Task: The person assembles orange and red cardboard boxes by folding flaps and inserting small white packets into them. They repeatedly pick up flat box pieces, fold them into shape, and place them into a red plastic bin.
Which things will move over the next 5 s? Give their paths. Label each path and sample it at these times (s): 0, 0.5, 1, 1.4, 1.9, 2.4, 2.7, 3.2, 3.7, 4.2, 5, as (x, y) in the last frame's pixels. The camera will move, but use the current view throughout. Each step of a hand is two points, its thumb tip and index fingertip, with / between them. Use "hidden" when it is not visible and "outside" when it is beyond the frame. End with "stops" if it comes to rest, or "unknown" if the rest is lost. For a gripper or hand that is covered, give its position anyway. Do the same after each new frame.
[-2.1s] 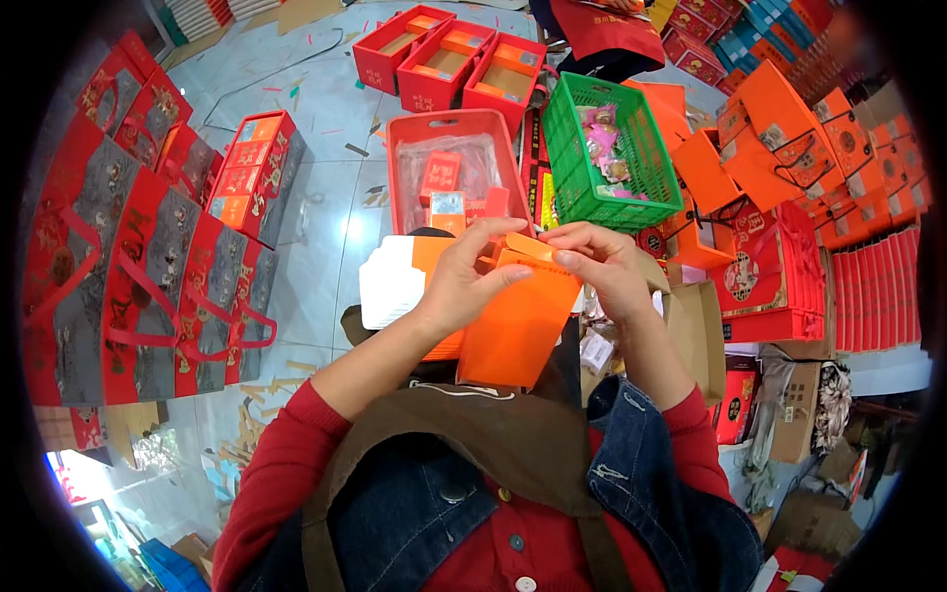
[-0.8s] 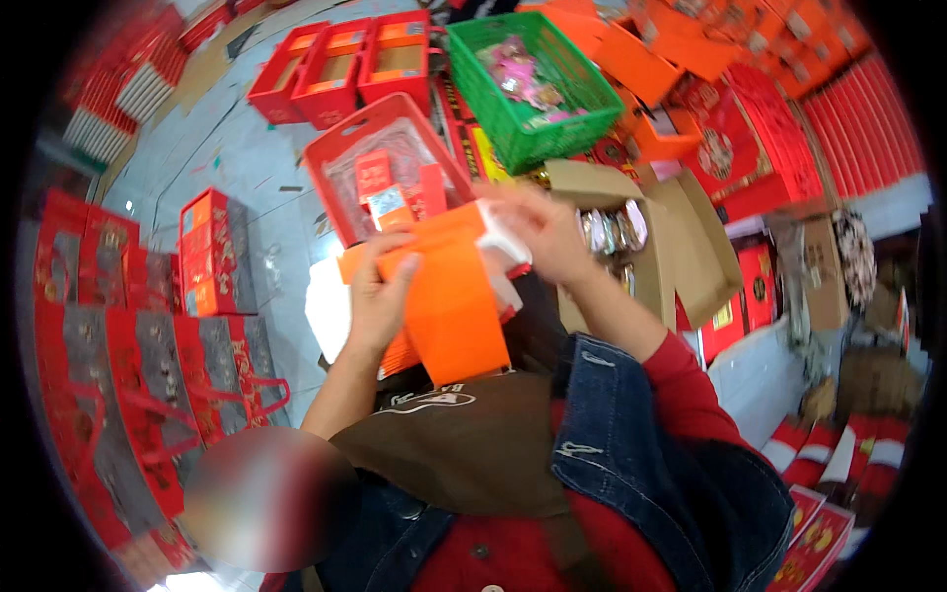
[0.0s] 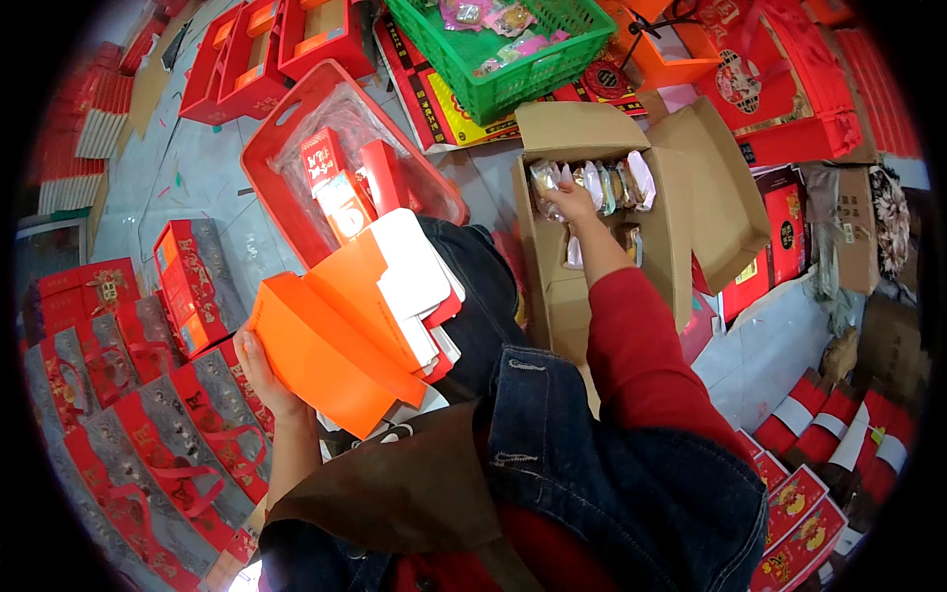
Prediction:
orange cardboard box: (329, 352) (351, 335) (341, 363) (290, 339) (317, 387) (372, 408) (377, 403) (370, 418) (366, 418) (368, 415) (365, 428)
clear-wrapped pastry packet: (546, 189) (534, 345) (420, 425) (347, 317) hidden hidden hidden hidden hidden hidden hidden
left hand: (249, 338)/(264, 319) (254, 322)/(264, 313) (262, 335)/(277, 323) (242, 371)/(249, 344) (340, 449)/(301, 383) (326, 398)/(307, 347) (322, 394)/(316, 349) (328, 394)/(300, 361) (333, 402)/(299, 348) (340, 403)/(301, 347) (333, 410)/(321, 379)
right hand: (544, 194)/(556, 184) (576, 413)/(536, 313) (429, 421)/(408, 415) (436, 436)/(462, 403) (336, 388)/(341, 273) (382, 391)/(353, 326) (387, 348)/(369, 329) (353, 367)/(334, 344) (340, 381)/(308, 349) (340, 373)/(319, 330) (357, 362)/(342, 337)

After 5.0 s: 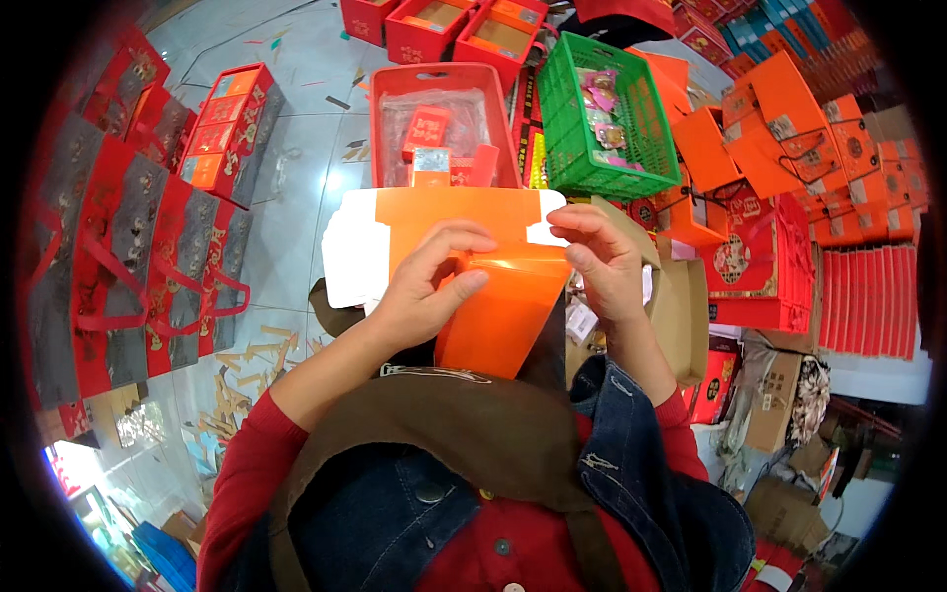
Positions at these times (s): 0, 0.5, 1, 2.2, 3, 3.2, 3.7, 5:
orange cardboard box: (500, 308) (501, 308) (511, 310) (502, 318) (536, 98) (480, 150) (433, 179) (429, 155)
orange cardboard box: (429, 222) (429, 222) (429, 222) (429, 222) (429, 222) (429, 222) (429, 222) (495, 253)
left hand: (480, 278)/(490, 248) (498, 282)/(494, 239) (503, 291)/(489, 233) (492, 293)/(488, 264) (424, 249)/(423, 205) (408, 256)/(405, 209) (406, 251)/(400, 201) (490, 314)/(486, 204)
right hand: (564, 246)/(560, 226) (553, 257)/(547, 240) (572, 260)/(568, 248) (551, 290)/(554, 279) (539, 136)/(540, 122) (484, 169)/(488, 173) (452, 183)/(458, 186) (526, 247)/(519, 220)

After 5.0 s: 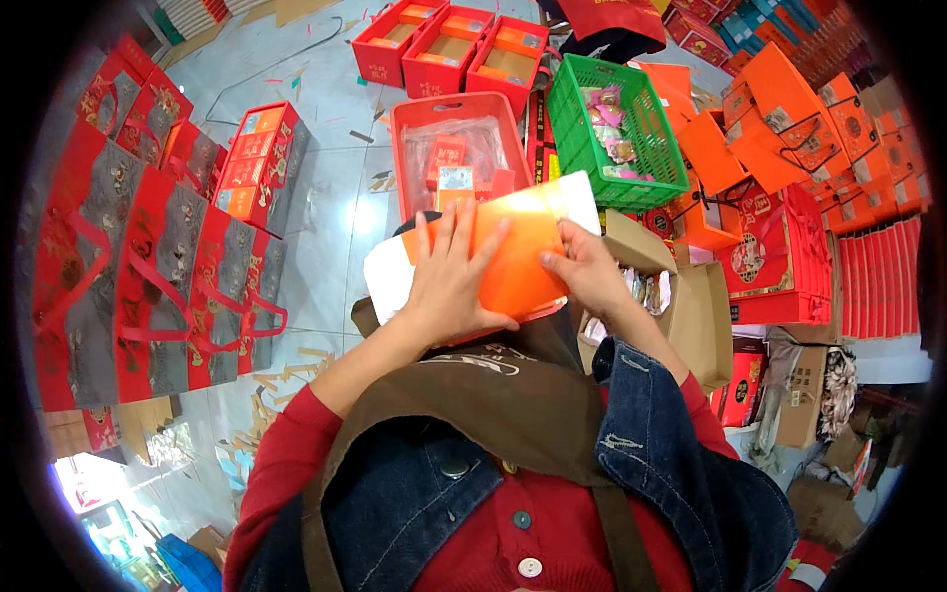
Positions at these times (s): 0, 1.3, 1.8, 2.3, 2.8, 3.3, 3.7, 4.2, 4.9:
orange cardboard box: (503, 255) (502, 259) (510, 255) (510, 257) (511, 262) (510, 271) (506, 271) (513, 271) (516, 272)
left hand: (511, 319)/(499, 220) (484, 221)/(480, 185) (494, 199)/(490, 188) (491, 196)/(489, 175) (503, 200)/(503, 189) (504, 191)/(505, 184) (501, 182)/(503, 173) (505, 187)/(508, 168) (509, 184)/(505, 164)
right hand: (538, 256)/(530, 233) (546, 206)/(535, 178) (554, 173)/(548, 158) (542, 179)/(530, 165) (548, 152)/(524, 160) (531, 196)/(518, 181) (532, 177)/(520, 159) (527, 189)/(519, 170) (534, 174)/(525, 150)

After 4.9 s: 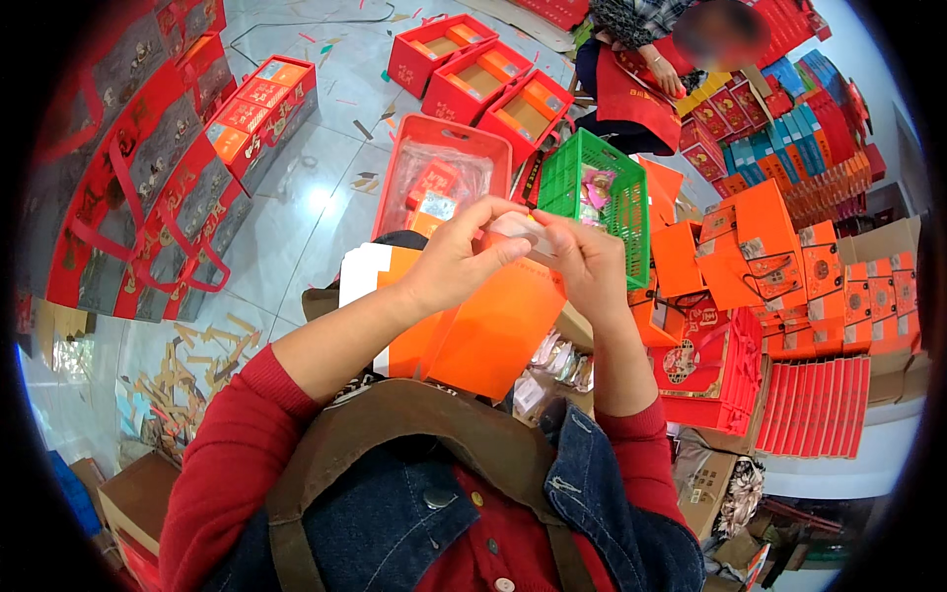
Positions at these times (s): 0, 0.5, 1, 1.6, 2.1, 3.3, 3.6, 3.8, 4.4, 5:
left hand: (517, 240)/(518, 220) (526, 214)/(526, 224) (525, 202)/(533, 219) (522, 299)/(509, 219) (503, 287)/(498, 243) (495, 281)/(512, 237) (486, 269)/(503, 239) (483, 268)/(501, 240) (486, 260)/(490, 220) (493, 273)/(503, 235)
right hand: (541, 239)/(540, 215) (549, 223)/(543, 204) (562, 227)/(555, 215) (569, 239)/(552, 235) (548, 269)/(534, 244) (535, 286)/(527, 257) (552, 280)/(541, 250) (549, 286)/(536, 259) (537, 271)/(530, 251) (535, 279)/(534, 258)

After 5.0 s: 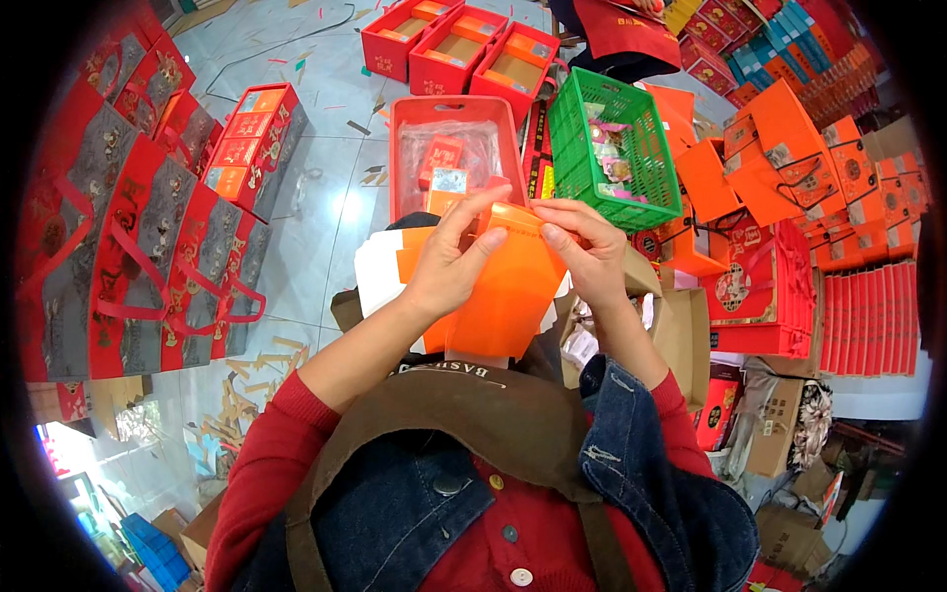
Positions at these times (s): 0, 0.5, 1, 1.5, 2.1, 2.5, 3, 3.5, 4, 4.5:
orange cardboard box: (507, 286) (511, 291) (517, 298) (491, 284) (459, 256) (448, 288) (475, 271) (467, 284) (456, 285) (495, 253)
white and pink pastry packet: hidden hidden hidden hidden (648, 314) (643, 305) (654, 294) (610, 298) (585, 294) (580, 178)
left hand: (501, 236)/(503, 194) (509, 244)/(511, 207) (511, 247)/(491, 200) (475, 219)/(483, 203) (390, 221)/(390, 231) (401, 270)/(396, 265) (417, 270)/(399, 233) (395, 298)/(393, 252) (380, 313)/(387, 262) (450, 313)/(421, 249)
right hand: (547, 231)/(541, 210) (541, 231)/(534, 213) (527, 229)/(505, 211) (549, 236)/(531, 212) (615, 296)/(611, 299) (631, 316)/(641, 320) (646, 310)/(643, 288) (612, 310)/(606, 286) (582, 309)/(563, 291) (528, 297)/(591, 220)

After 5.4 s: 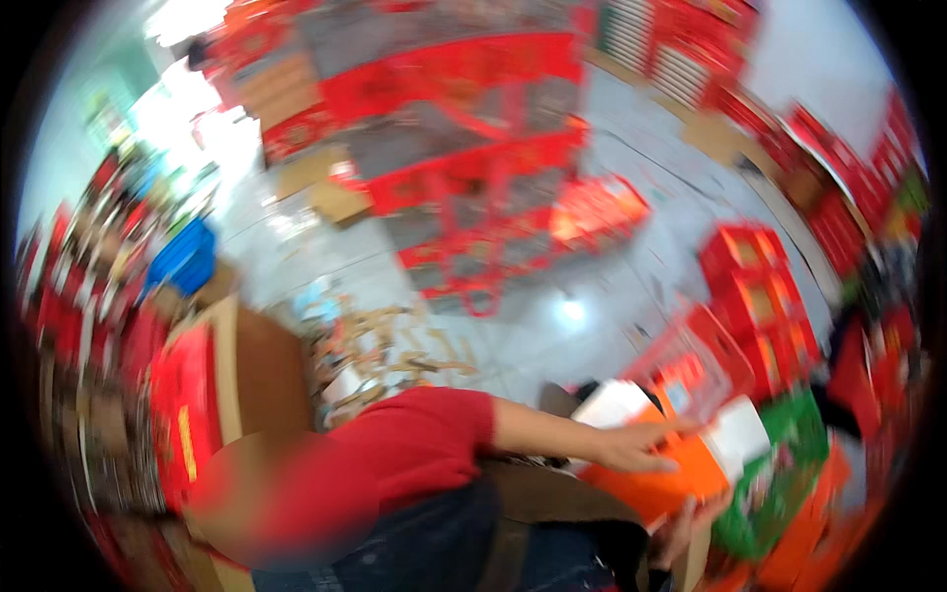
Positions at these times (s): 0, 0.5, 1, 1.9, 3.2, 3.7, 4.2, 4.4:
orange cardboard box: (673, 474) (658, 467) (660, 477) (652, 502) (638, 504) (683, 479) (696, 439) (671, 434)
left hand: (671, 470)/(700, 424) (673, 437)/(681, 434) (682, 453)/(685, 450) (678, 473)/(696, 452) (661, 468)/(674, 460) (706, 400)/(703, 404) (623, 461)/(654, 439) (624, 458)/(654, 436)
right hand: (685, 496)/(725, 477) (678, 485)/(695, 465) (687, 494)/(693, 482) (695, 481)/(702, 460) (681, 502)/(688, 490) (712, 473)/(730, 446) (690, 450)/(697, 452) (668, 449)/(669, 445)

